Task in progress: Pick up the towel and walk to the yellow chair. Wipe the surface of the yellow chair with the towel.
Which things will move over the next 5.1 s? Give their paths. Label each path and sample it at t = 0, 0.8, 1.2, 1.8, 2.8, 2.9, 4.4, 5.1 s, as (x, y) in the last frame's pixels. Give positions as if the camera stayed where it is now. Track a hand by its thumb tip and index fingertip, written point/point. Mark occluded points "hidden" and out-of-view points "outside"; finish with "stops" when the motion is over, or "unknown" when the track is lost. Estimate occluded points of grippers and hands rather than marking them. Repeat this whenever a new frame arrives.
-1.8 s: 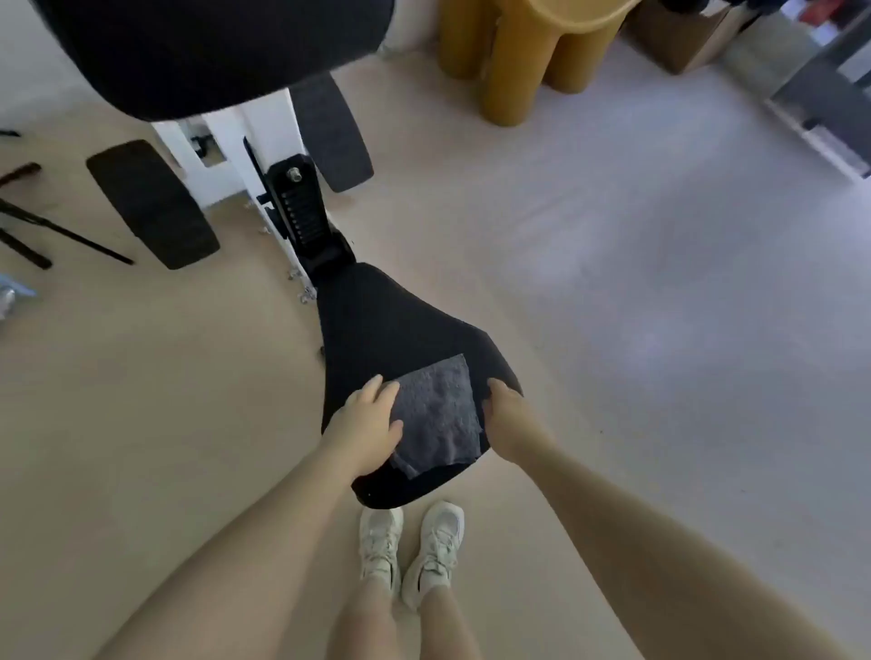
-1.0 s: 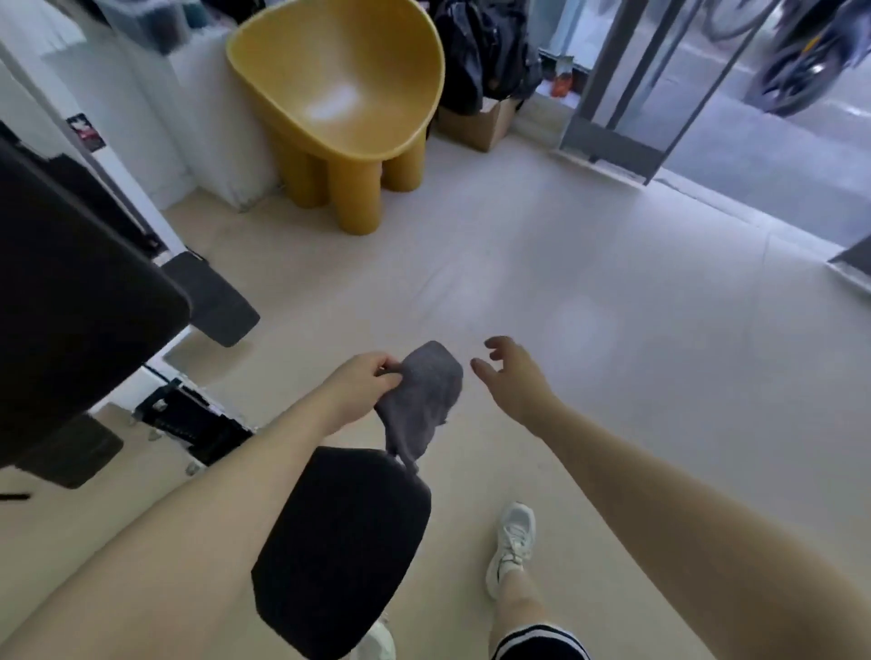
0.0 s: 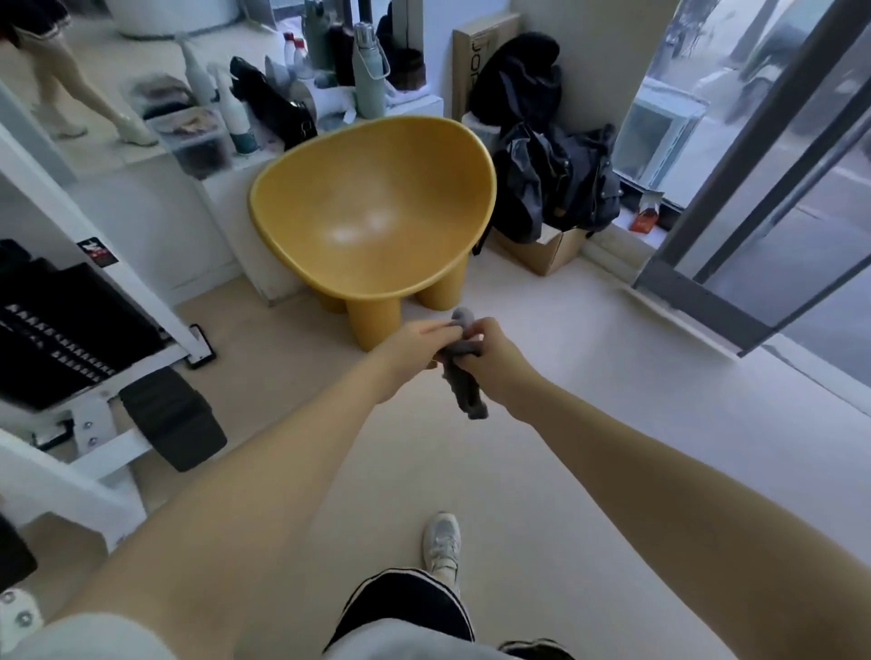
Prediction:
small grey-blue towel: (461, 365) (444, 166) (379, 166) (284, 169) (274, 208) (273, 220) (278, 234) (287, 243)
left hand: (458, 330)/(471, 334) (428, 148)/(428, 152) (358, 168)/(356, 174) (275, 157)/(275, 158) (263, 213)/(244, 195) (262, 214)/(243, 197) (287, 247)/(261, 229) (305, 260)/(274, 250)
right hand: (458, 350)/(460, 338) (448, 141)/(448, 144) (377, 141)/(380, 143) (293, 166)/(283, 163) (267, 199)/(272, 200) (270, 211)/(272, 210) (279, 233)/(274, 227) (290, 242)/(286, 236)

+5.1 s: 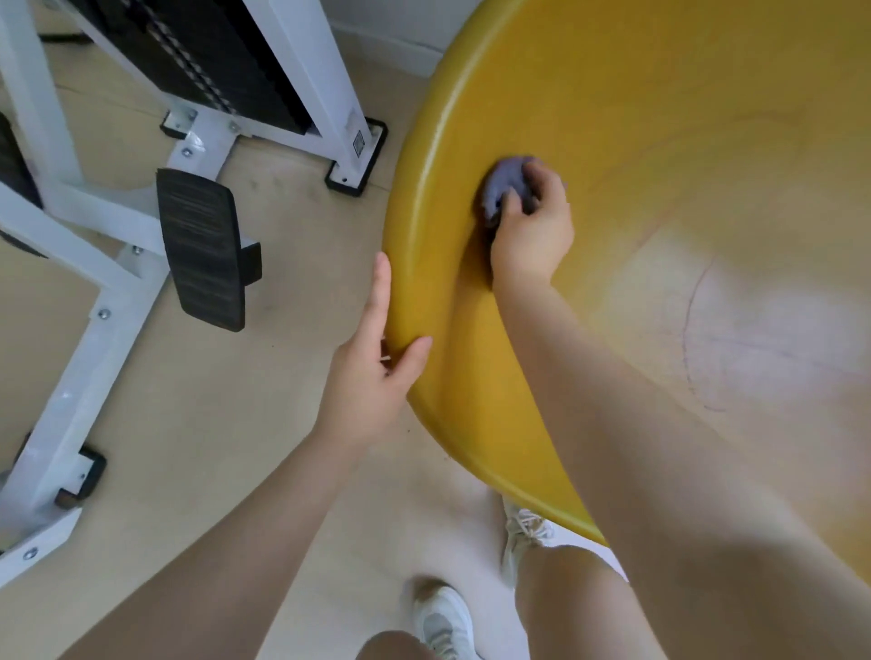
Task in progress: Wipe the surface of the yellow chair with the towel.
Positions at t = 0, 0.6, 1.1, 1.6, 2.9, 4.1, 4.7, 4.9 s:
small grey-blue towel: (506, 191) (470, 249) (476, 391) (506, 292) (499, 293) (529, 364) (550, 405) (548, 320)
left hand: (434, 329)/(369, 247) (420, 358)/(370, 294) (427, 350)/(374, 282) (430, 345)/(373, 284) (475, 454)/(437, 359) (525, 438)/(465, 353) (540, 448)/(481, 361) (536, 444)/(481, 358)
right hand: (512, 196)/(527, 171) (470, 276)/(465, 240) (478, 415)/(461, 391) (503, 315)/(494, 291) (497, 317)/(487, 287) (535, 398)/(508, 374) (566, 439)/(530, 417) (546, 348)/(518, 318)

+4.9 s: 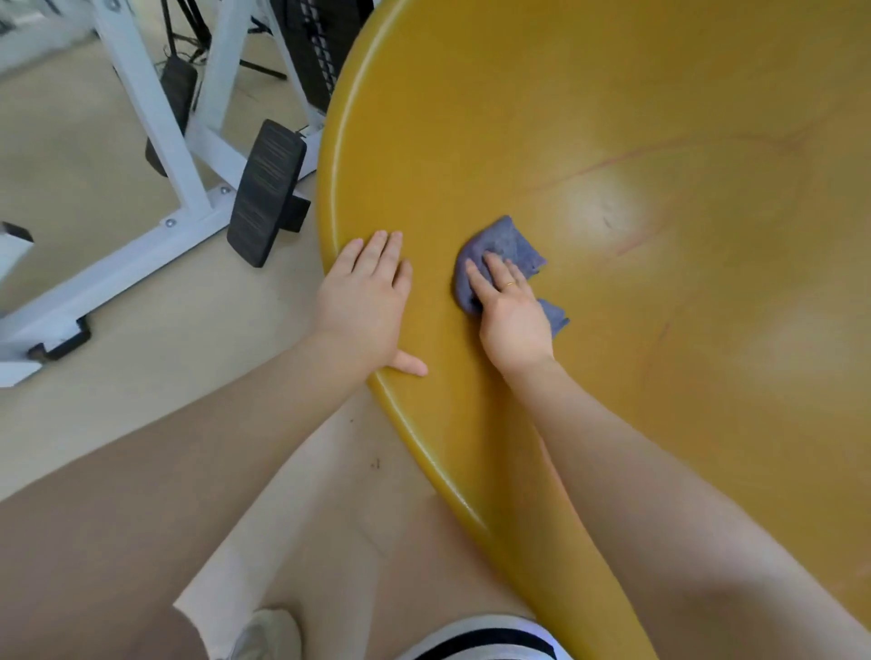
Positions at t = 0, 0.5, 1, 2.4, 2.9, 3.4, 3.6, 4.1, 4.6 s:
small grey-blue towel: (499, 265) (493, 268) (491, 254) (499, 317) (496, 356) (564, 283) (501, 392) (586, 312) (597, 324)
left hand: (431, 363)/(410, 244) (435, 312)/(438, 204) (455, 290)/(463, 173) (465, 332)/(482, 248) (476, 367)/(489, 266) (480, 370)/(490, 273) (480, 371)/(494, 280) (493, 377)/(506, 305) (499, 385)/(517, 314)
right hand: (489, 296)/(471, 255) (484, 300)/(469, 272) (482, 283)/(469, 259) (493, 326)/(476, 307) (492, 366)/(473, 343) (570, 291)/(555, 261) (516, 395)/(485, 381) (587, 309)/(577, 282) (605, 316)/(588, 302)

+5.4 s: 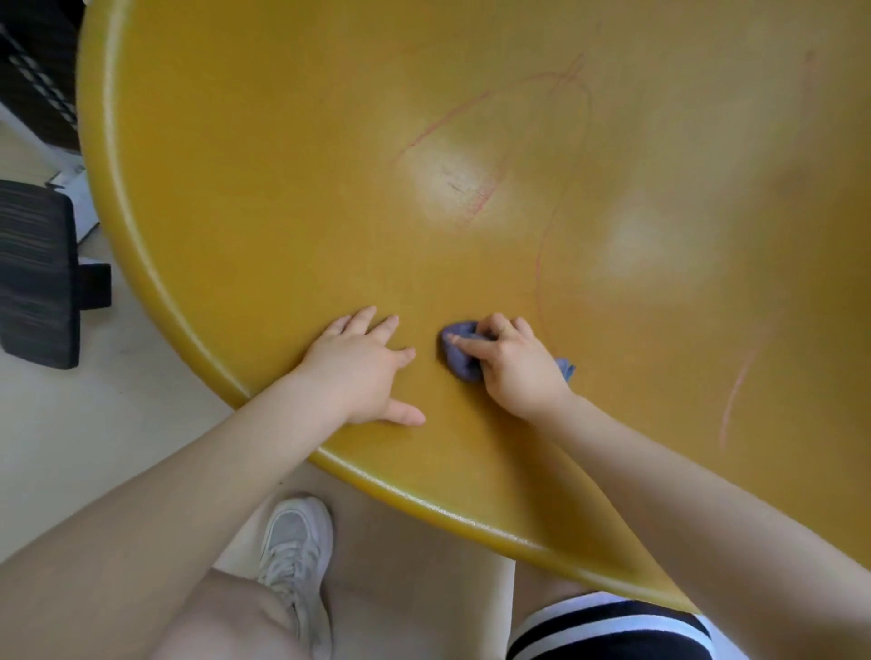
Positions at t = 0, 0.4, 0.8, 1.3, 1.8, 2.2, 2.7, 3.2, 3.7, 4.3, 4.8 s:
small grey-blue towel: (471, 350) (443, 420) (502, 337) (461, 469) (475, 417) (522, 412) (476, 466) (532, 430) (566, 305) (559, 283) (540, 368)
left hand: (431, 413)/(421, 335) (429, 467)/(413, 338) (430, 466)/(414, 337) (434, 484)/(418, 351) (434, 480)/(426, 349) (432, 478)/(433, 343) (446, 481)/(473, 349) (466, 470)/(485, 359) (493, 387)/(503, 266) (504, 383)/(502, 264) (513, 381)/(502, 264)
right hand: (479, 344)/(450, 339) (457, 424)/(419, 413) (509, 329)/(484, 313) (475, 471)/(436, 464) (481, 409)/(448, 400) (529, 408)/(503, 398) (479, 478)/(448, 463) (527, 429)/(510, 415) (561, 303)/(544, 278) (553, 290)/(531, 272) (540, 373)/(522, 364)

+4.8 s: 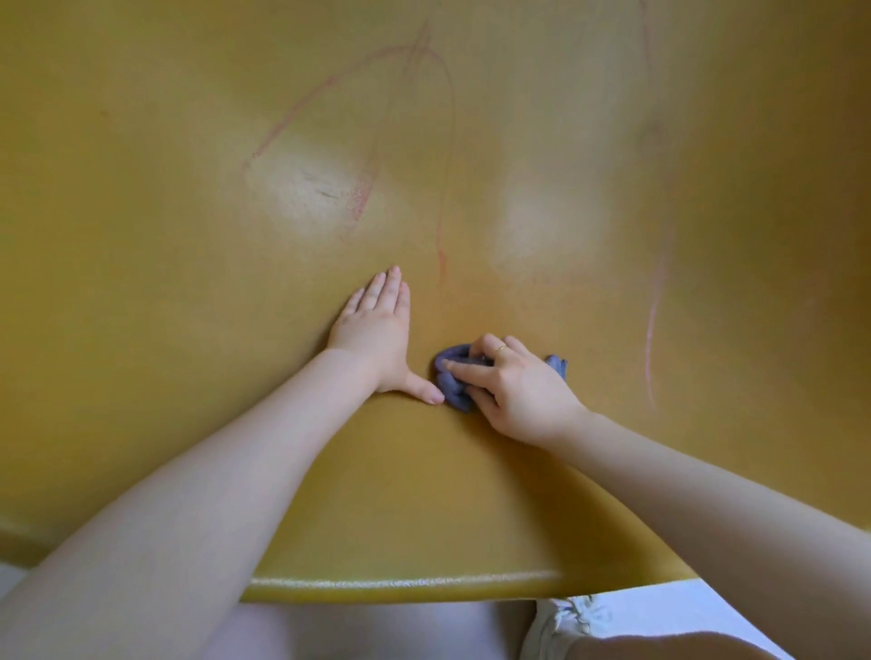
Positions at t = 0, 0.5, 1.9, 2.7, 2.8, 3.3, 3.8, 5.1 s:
small grey-blue towel: (471, 374) (514, 328) (572, 337) (595, 439) (568, 459) (689, 468) (780, 429) (669, 318)
left hand: (446, 396)/(402, 270) (466, 381)/(404, 268) (512, 409)/(477, 297) (528, 442)/(512, 351) (527, 465)/(510, 351) (524, 475)/(515, 356) (538, 434)/(515, 352) (590, 420)/(555, 312)
right hand: (472, 381)/(451, 374) (521, 329)/(491, 321) (567, 345)/(545, 317) (586, 452)/(564, 422) (558, 485)/(540, 457) (668, 479)/(647, 451) (772, 436)/(754, 413) (661, 320)/(648, 286)

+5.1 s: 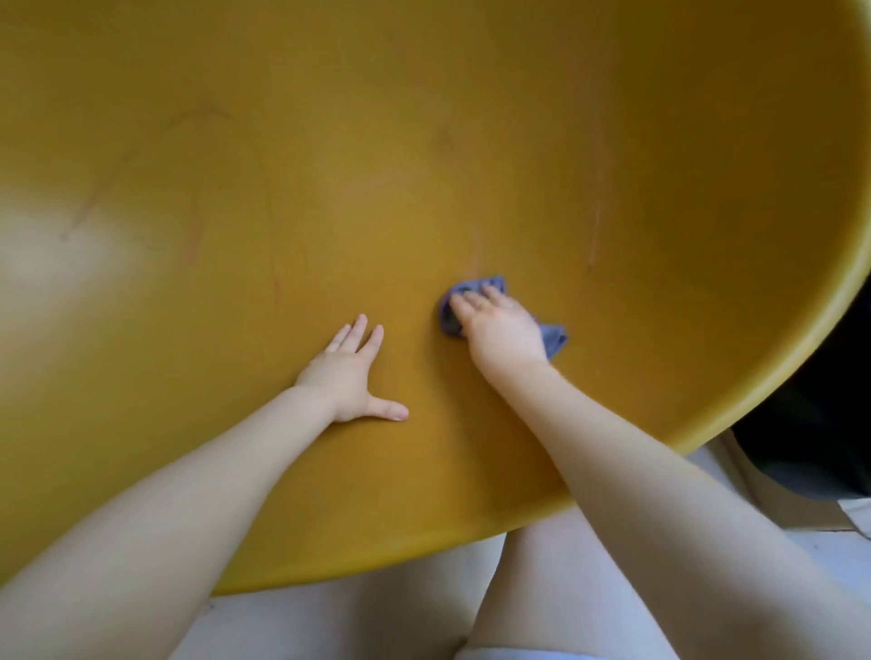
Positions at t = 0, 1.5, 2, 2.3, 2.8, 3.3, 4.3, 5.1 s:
small grey-blue towel: (478, 306) (516, 229) (502, 215) (436, 259) (519, 224) (588, 221) (563, 300) (582, 239)
left hand: (409, 413)/(381, 317) (397, 361)/(378, 307) (410, 326)/(383, 233) (411, 327)/(384, 233) (410, 325)/(382, 238) (437, 329)/(431, 263) (492, 359)/(459, 270) (490, 350)/(463, 272)
right hand: (466, 310)/(457, 280) (519, 238)/(516, 201) (506, 243)/(500, 216) (428, 285)/(429, 270) (511, 254)/(504, 229) (578, 228)/(572, 203) (542, 318)/(533, 279) (567, 244)/(553, 216)

